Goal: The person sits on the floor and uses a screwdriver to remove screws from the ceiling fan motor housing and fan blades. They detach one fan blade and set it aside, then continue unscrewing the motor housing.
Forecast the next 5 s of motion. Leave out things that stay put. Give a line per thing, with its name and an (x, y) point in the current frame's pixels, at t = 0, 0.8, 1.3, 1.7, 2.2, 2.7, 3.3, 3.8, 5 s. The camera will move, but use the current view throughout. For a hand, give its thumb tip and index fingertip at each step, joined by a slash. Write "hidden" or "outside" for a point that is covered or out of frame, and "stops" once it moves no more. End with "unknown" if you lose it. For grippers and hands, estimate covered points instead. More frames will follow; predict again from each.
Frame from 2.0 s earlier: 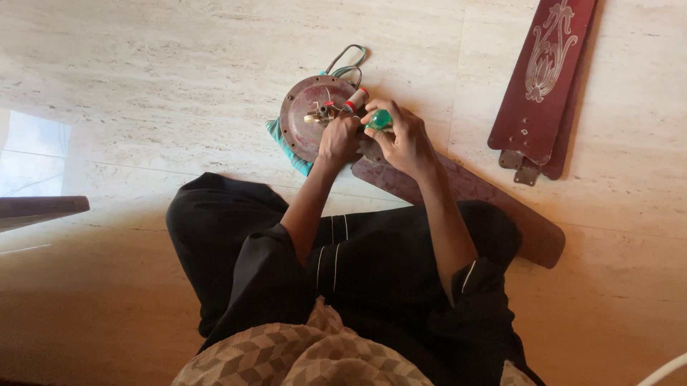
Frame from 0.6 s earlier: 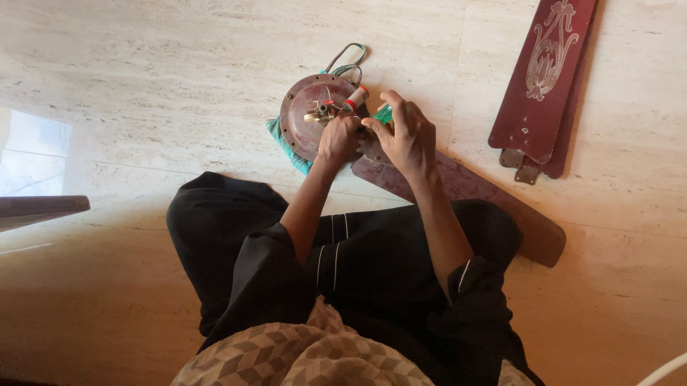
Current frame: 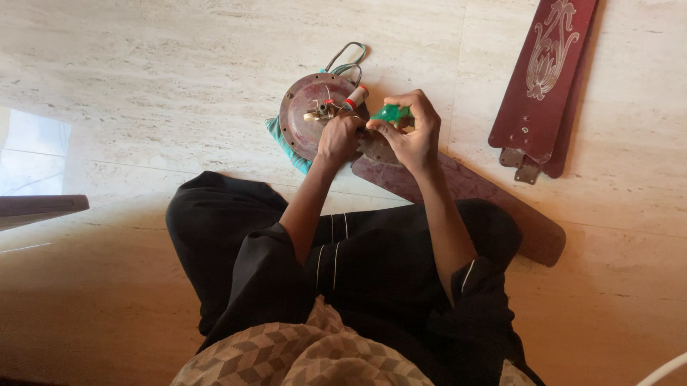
left hand: (360, 134)/(359, 131) (361, 138)/(370, 111) (381, 122)/(380, 110) (376, 119)/(377, 102) (376, 125)/(376, 111) (377, 130)/(374, 106) (380, 133)/(381, 99) (376, 125)/(385, 85) (380, 131)/(378, 85)
right hand: (368, 121)/(390, 102) (387, 111)/(387, 100) (386, 109)/(379, 90) (367, 121)/(389, 106) (365, 126)/(381, 108) (373, 121)/(380, 106) (370, 126)/(373, 106) (372, 123)/(376, 104) (371, 129)/(378, 109)

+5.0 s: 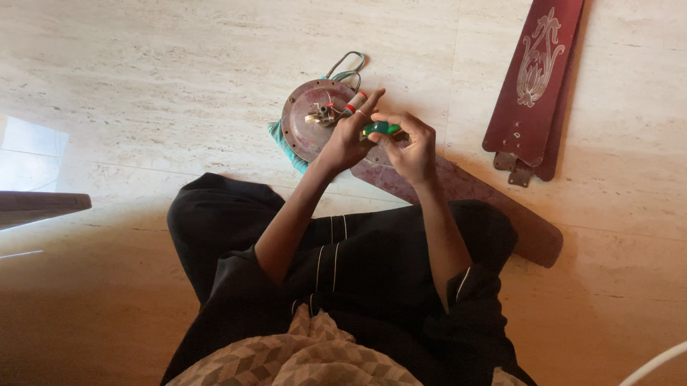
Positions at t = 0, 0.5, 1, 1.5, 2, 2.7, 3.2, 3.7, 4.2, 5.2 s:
green-handled screwdriver: (378, 129) (378, 130) (374, 127) (375, 122) (382, 123) (378, 123) (379, 126) (383, 130) (403, 160) (408, 155)
left hand: (377, 137)/(376, 91) (379, 134)/(384, 104) (373, 136)/(375, 128) (372, 131)/(367, 125) (376, 135)/(383, 126) (391, 132)/(380, 128) (391, 133)/(382, 130) (393, 138)/(384, 134) (405, 166)/(398, 158) (311, 179)/(297, 158)
right hand: (368, 134)/(375, 115) (371, 130)/(374, 114) (372, 131)/(368, 113) (360, 126)/(371, 108) (369, 125)/(371, 111) (366, 116)/(366, 116) (371, 116)/(370, 116) (378, 123)/(375, 116) (394, 155)/(398, 151) (361, 188)/(360, 186)

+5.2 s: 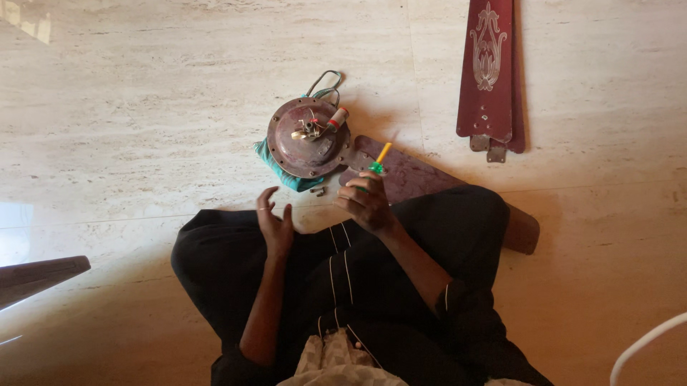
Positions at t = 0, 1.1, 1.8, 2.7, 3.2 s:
green-handled screwdriver: (379, 163) (410, 178) (413, 183) (404, 169) (445, 141)
dusty maroon fan blade: (435, 183) (449, 149) (446, 112) (377, 70) (350, 65)
teal cloth bag: (283, 175) (293, 184) (308, 186) (328, 188) (342, 169)
left hand: (290, 203)/(272, 185) (303, 203)/(281, 182) (307, 203)/(281, 180) (328, 220)/(309, 184) (329, 221)/(317, 185)
right hand: (340, 203)/(339, 202) (370, 177)/(358, 170) (359, 171)/(368, 164) (358, 169)/(356, 160) (413, 123)/(405, 115)

